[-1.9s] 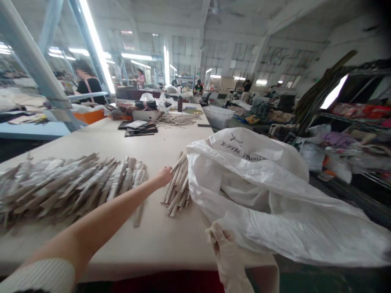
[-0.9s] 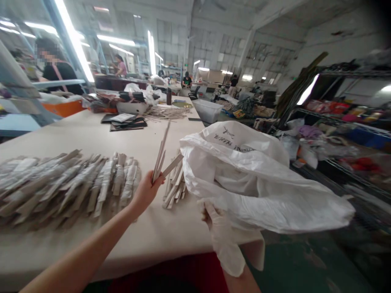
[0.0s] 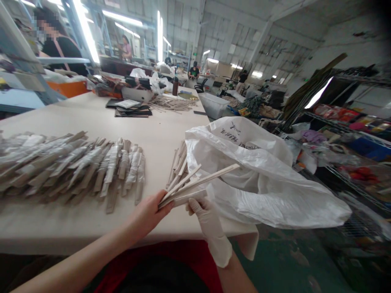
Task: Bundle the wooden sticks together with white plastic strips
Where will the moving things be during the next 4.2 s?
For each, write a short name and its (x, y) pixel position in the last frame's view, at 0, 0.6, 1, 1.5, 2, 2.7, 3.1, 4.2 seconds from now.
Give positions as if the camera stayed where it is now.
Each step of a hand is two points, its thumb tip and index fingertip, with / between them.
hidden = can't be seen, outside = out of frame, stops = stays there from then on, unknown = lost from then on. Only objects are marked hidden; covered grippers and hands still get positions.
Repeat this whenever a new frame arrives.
bunch of flat wooden sticks: (177, 193) (160, 198) (159, 199) (150, 188) (142, 177) (201, 172) (204, 173) (181, 218)
white plastic strip: (194, 195) (183, 202) (180, 203) hidden hidden hidden hidden hidden
white plastic strip: hidden hidden hidden hidden (220, 165) (201, 209) (187, 228) (238, 193)
left hand: (171, 205)/(165, 209) (166, 211)/(161, 215) (163, 215)/(156, 221) unknown
right hand: (188, 200)/(185, 205) (197, 191)/(181, 192) (198, 193)/(178, 191) (231, 164)/(230, 165) (218, 162)/(219, 168) (223, 212)/(218, 206) (177, 245)/(174, 248) (242, 187)/(235, 193)

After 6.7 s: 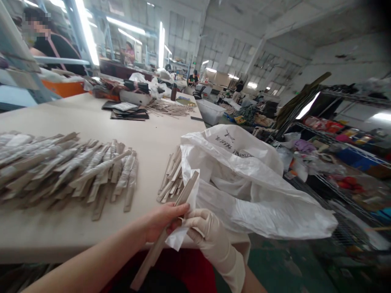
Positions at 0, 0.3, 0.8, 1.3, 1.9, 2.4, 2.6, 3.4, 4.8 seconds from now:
bunch of flat wooden sticks: (173, 216) (173, 206) (163, 223) (164, 234) (154, 223) (146, 234) (154, 229) (151, 221) hidden
white plastic strip: (185, 221) (187, 217) (207, 204) (200, 200) (202, 202) (196, 207) (188, 211) (177, 214) hidden
left hand: (193, 205)/(187, 217) (193, 206)/(184, 208) (177, 222)/(176, 228) (175, 232)/(175, 249) (162, 228)/(152, 243) (157, 234)/(145, 252) (165, 227)/(155, 246) (163, 223)/(158, 229) unknown
right hand: (188, 230)/(183, 228) (210, 222)/(205, 207) (208, 201)/(208, 211) (201, 202)/(199, 209) (200, 205)/(199, 211) (200, 205)/(199, 216) (180, 216)/(181, 227) (183, 209)/(168, 218) (223, 176)/(220, 179)

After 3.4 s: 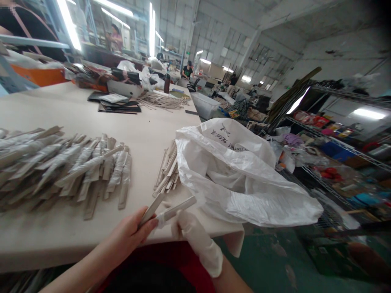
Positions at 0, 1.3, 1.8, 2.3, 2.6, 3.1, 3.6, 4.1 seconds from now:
bunch of flat wooden sticks: (147, 218) hidden (170, 216) (180, 220) (179, 215) (179, 213) (154, 249) (158, 220)
white plastic strip: (174, 212) hidden (88, 167) (88, 167) (88, 167) hidden hidden hidden
white plastic strip: hidden (218, 176) (202, 187) (193, 204) (192, 199) (190, 196) (178, 211) (180, 205)
right hand: (180, 205)/(165, 214) (219, 171)/(215, 174) (198, 199)/(196, 197) (195, 191)/(195, 195) (195, 192)/(194, 195) (196, 195)/(194, 196) (187, 205)/(181, 205) (186, 204)/(173, 206)

